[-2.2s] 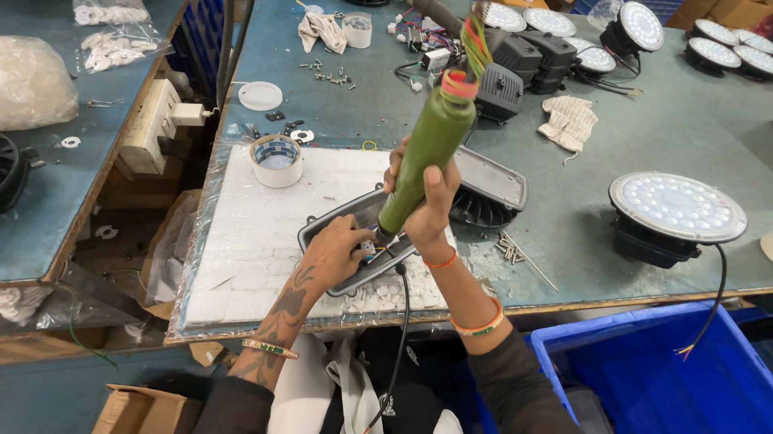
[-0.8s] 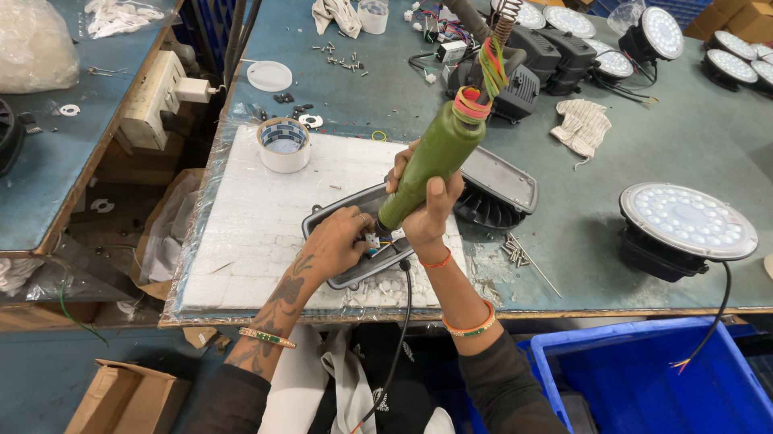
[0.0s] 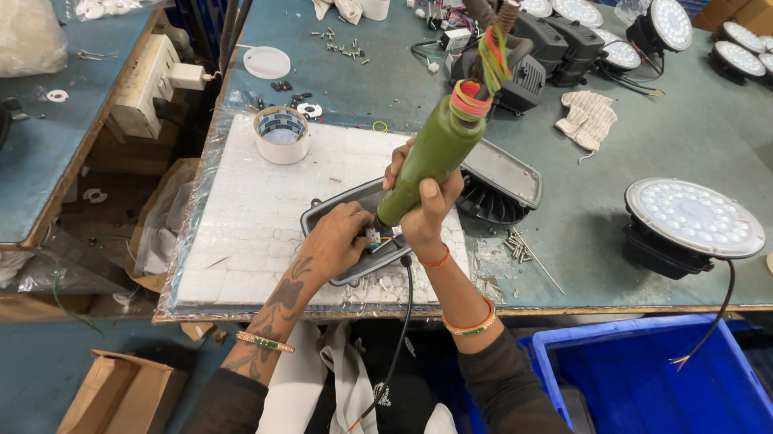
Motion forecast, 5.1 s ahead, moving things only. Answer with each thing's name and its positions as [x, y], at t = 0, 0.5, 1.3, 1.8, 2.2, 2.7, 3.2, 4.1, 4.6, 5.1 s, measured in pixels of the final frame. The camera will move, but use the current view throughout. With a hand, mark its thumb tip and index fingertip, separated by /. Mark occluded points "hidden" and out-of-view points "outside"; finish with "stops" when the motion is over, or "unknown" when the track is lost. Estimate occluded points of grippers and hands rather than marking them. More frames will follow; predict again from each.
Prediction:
green electric screwdriver: [432, 157] [432, 164] [427, 185] [432, 62] outside stops
small white terminal block: [372, 236] [374, 236] [371, 234] [370, 232] [374, 225] [378, 228] [378, 230] [377, 227] [375, 228] [382, 223]
bundle of coloured wires with connector: [386, 239] [386, 239] [386, 239] [386, 239] [387, 211] [392, 210] stops
left hand: [369, 242]/[370, 226] [370, 243]/[375, 221] [369, 244]/[372, 228] [364, 241]/[374, 222] [362, 234]/[375, 216] [359, 237]/[380, 221] [358, 238]/[379, 224] [355, 238]/[378, 223] [349, 238]/[375, 223] [371, 236]/[381, 211]
right hand: [428, 181]/[415, 145] [427, 187]/[409, 154] [434, 203]/[397, 170] [445, 145]/[441, 119] [391, 233]/[394, 227] [399, 232]/[401, 227] [399, 232]/[402, 228] [400, 227]/[401, 224] stops

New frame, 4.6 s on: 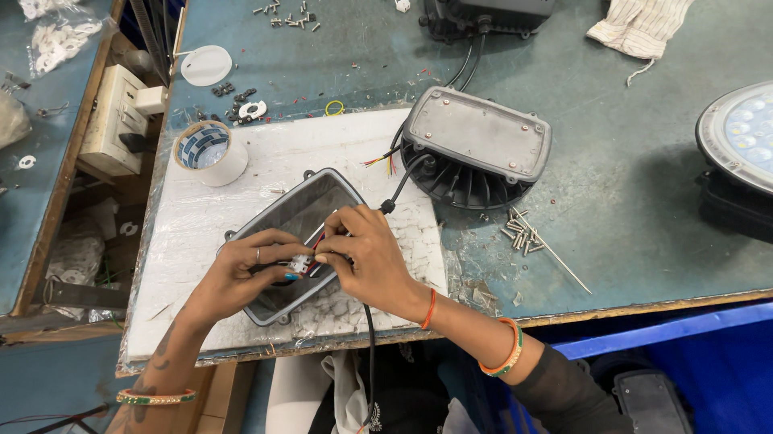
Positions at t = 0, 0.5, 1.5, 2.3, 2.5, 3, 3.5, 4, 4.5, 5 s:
small white terminal block: [300, 263] [301, 259] [287, 269] [284, 270] [279, 269] [283, 265] [277, 268] [284, 257] stops
left hand: [282, 274]/[308, 252] [295, 274]/[300, 243] [279, 270]/[281, 257] [280, 281]/[279, 261] [279, 281]/[274, 256] [280, 275]/[267, 269] [269, 273]/[260, 271] [277, 266]/[272, 252] [276, 270]/[274, 254] [275, 271]/[269, 248]
right hand: [324, 258]/[322, 256] [323, 257]/[320, 253] [327, 266]/[317, 252] [315, 271]/[312, 260] [316, 268]/[306, 257] [313, 273]/[311, 261] [320, 260]/[312, 251] [306, 274]/[298, 266] [306, 264]/[312, 263] [301, 278]/[302, 272]

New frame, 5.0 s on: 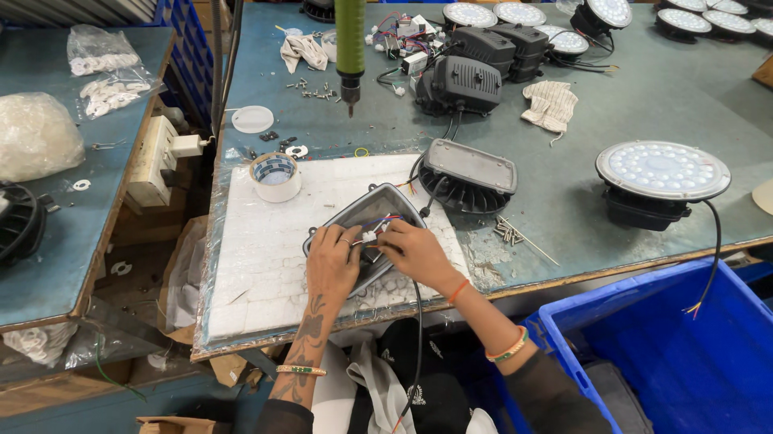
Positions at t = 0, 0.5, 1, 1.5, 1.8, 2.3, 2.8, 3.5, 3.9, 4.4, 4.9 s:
left hand: [357, 247]/[358, 226] [364, 243]/[362, 235] [367, 250]/[365, 241] [358, 243]/[363, 230] [361, 242]/[365, 231] [365, 256]/[368, 239] [363, 256]/[367, 239] stops

